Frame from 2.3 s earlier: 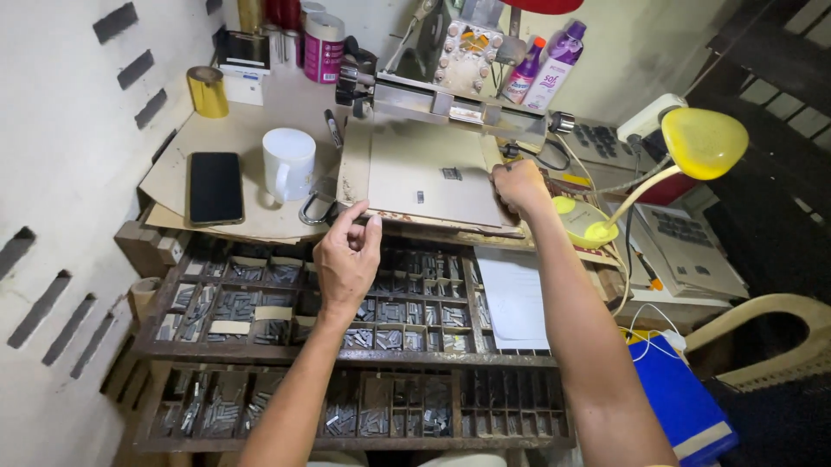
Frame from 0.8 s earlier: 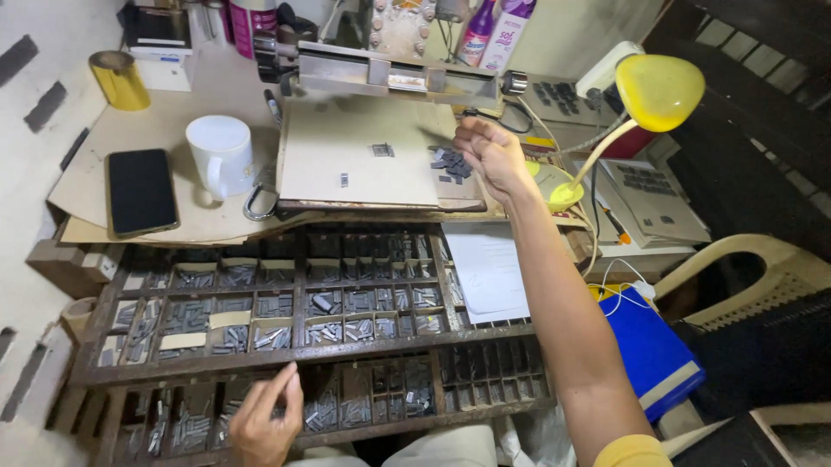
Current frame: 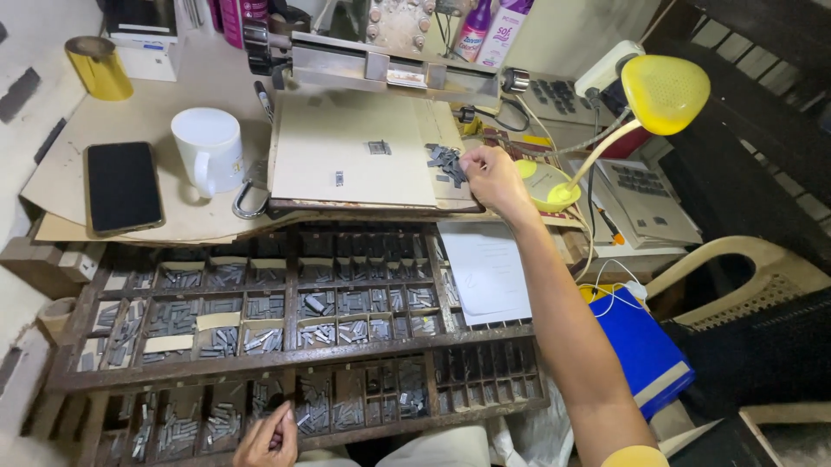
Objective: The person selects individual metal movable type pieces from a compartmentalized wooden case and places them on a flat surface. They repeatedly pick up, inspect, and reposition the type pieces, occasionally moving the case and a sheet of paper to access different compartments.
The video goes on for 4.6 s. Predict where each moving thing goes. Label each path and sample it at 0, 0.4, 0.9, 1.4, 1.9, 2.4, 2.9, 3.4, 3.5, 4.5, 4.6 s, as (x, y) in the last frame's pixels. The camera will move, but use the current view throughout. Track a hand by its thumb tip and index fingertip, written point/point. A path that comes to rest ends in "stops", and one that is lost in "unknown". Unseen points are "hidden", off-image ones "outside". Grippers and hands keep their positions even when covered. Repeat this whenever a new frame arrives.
small scrap: hidden (458, 148) (477, 149) (579, 330) (581, 385) hidden hidden hidden hidden hidden hidden
left hand: (285, 412)/(290, 404) (288, 414)/(293, 404) (287, 413)/(293, 405) (297, 403)/(300, 401) (299, 404)/(300, 400) (296, 405)/(296, 401) (290, 416)/(294, 408) (287, 416)/(292, 408) (289, 419)/(293, 409) stops
right hand: (464, 163)/(459, 168) (466, 149)/(455, 142) (476, 150)/(475, 157) (576, 333)/(574, 333) (583, 389)/(578, 385) (582, 446)/(583, 420) (523, 273)/(517, 265) (462, 178)/(459, 187) (471, 181)/(459, 183) (344, 172)/(332, 187) (346, 170)/(336, 185)

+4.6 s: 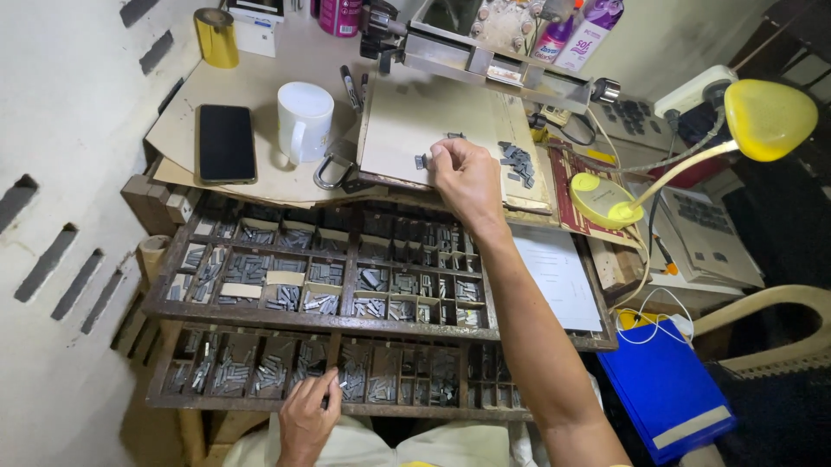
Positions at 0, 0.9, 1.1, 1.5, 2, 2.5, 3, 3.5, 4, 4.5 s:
wooden compartment type case: (377, 270) (377, 270) (377, 270) (377, 270) (377, 270) (377, 270) (366, 270) (366, 274) (372, 309) (375, 305)
left hand: (332, 384)/(336, 371) (332, 382)/(336, 371) (332, 382)/(337, 372) (333, 381)/(338, 370) (335, 373)/(340, 367) (339, 371)/(340, 364) (291, 306)/(233, 332) (296, 320)/(273, 333) (266, 396)/(259, 425) (307, 411)/(299, 453)
right hand: (436, 151)/(424, 163) (437, 155)/(423, 149) (444, 156)/(431, 147) (500, 277)/(495, 263) (590, 333)/(603, 327) (577, 329)/(574, 302) (595, 332)/(587, 327) (581, 356)/(582, 354) (580, 404)/(579, 394) (525, 450)/(513, 454)

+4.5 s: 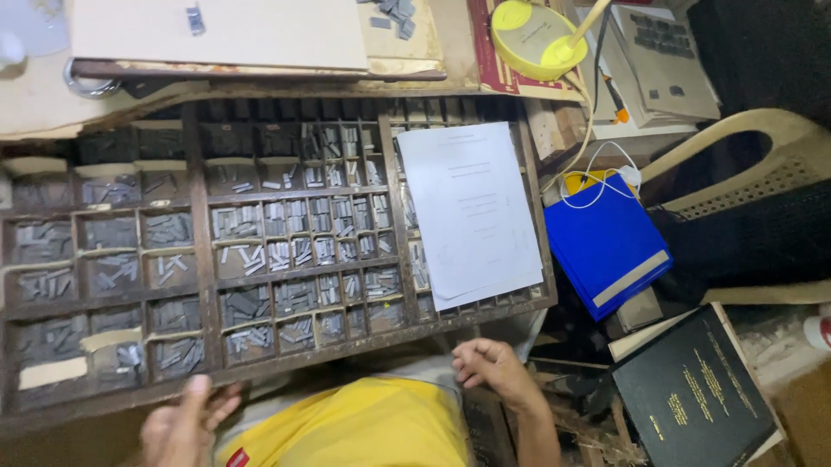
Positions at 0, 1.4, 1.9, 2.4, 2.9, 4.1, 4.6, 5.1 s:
row of metal type pieces: hidden hidden hidden hidden (243, 371) (254, 351) (245, 356) (242, 347)
metal type piece: hidden hidden hidden (251, 336) (279, 346) hidden hidden hidden
left hand: (204, 381)/(201, 429) (197, 424)/(188, 440) (189, 427)/(179, 445) (222, 384)/(208, 373) (243, 381)/(252, 374) (257, 366)/(260, 349) (246, 367)/(250, 348) (247, 360)/(239, 339)
right hand: (462, 352)/(453, 355) (155, 368)/(162, 358) (141, 368)/(143, 380) (261, 333)/(260, 330) (283, 352)/(279, 348) (337, 262)/(340, 254) (345, 258)/(341, 249) (348, 251)/(351, 254)

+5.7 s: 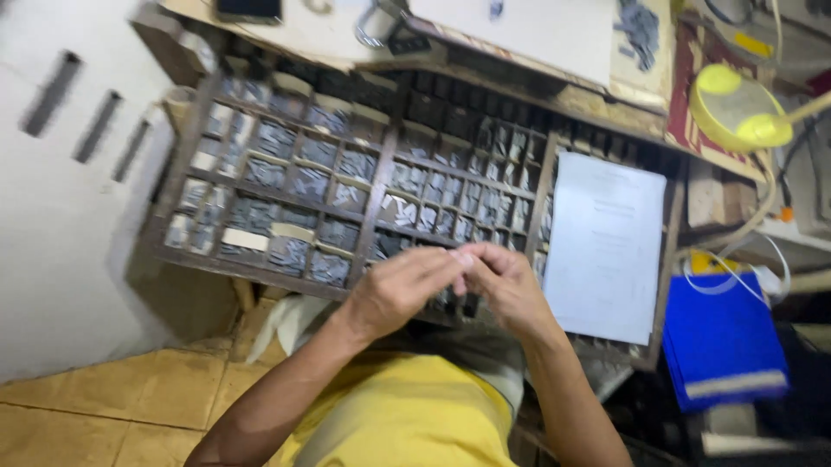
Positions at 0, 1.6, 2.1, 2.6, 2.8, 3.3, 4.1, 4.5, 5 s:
black smartphone: (249, 8) outside (256, 5) stops
row of metal type pieces: hidden hidden hidden hidden hidden (462, 292) (451, 305) (406, 295) (399, 295)
left hand: (451, 273)/(469, 267) outside (443, 256)/(449, 231) (464, 287)/(455, 272) (441, 290)/(468, 261) (461, 298)/(467, 272) (440, 317)/(455, 293) (399, 303)/(415, 297) (395, 301)/(407, 296)

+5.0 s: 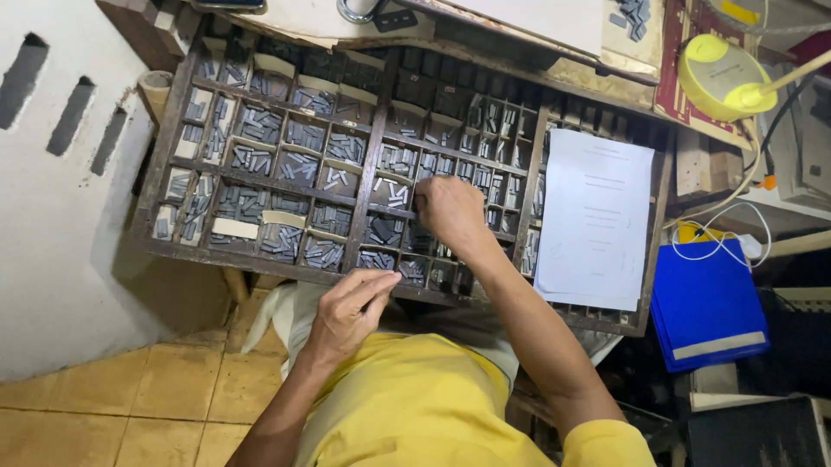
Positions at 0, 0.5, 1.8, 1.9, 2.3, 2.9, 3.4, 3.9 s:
row of metal type pieces: (393, 280) (393, 264) (392, 261) (391, 260) (391, 259) (426, 270) (395, 264) (385, 263)
left hand: (389, 286)/(401, 281) (392, 268)/(400, 263) (384, 266)/(397, 256) (385, 267)/(397, 257) (390, 265)/(396, 258) (421, 278)/(429, 268) (396, 269)/(396, 246) (385, 266)/(390, 257)
right hand: (425, 207)/(421, 210) (419, 202)/(419, 199) (422, 207)/(424, 208) (422, 208)/(425, 209) (442, 233)/(448, 225) (443, 261)/(444, 250) (424, 208)/(426, 201) (424, 197)/(421, 193)

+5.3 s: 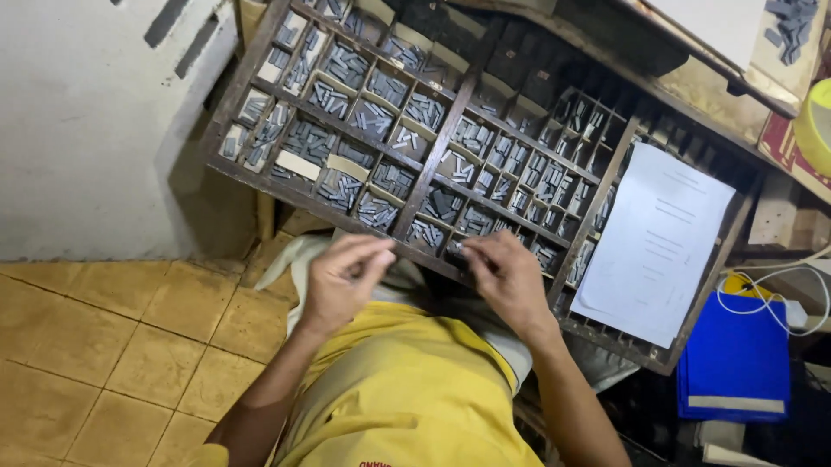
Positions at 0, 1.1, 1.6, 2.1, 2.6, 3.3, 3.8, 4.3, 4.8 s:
row of metal type pieces: (388, 249) (452, 255) (464, 259) (452, 254) (397, 242) (349, 214) (325, 189) (383, 202) (382, 223)
left hand: (386, 257)/(392, 244) (450, 256)/(462, 242) (458, 259)/(474, 244) (446, 261)/(457, 254) (397, 243)/(403, 231) (350, 218)/(353, 208) (327, 202)/(326, 192) (387, 202)/(387, 184) (377, 231)/(389, 225)
right hand: (463, 252)/(460, 244) (472, 259)/(473, 247) (474, 262)/(479, 241) (470, 267)/(469, 249) (358, 112)/(353, 105) (305, 82)/(315, 80) (320, 78)/(317, 83) (410, 191)/(412, 183) (464, 242)/(462, 233)

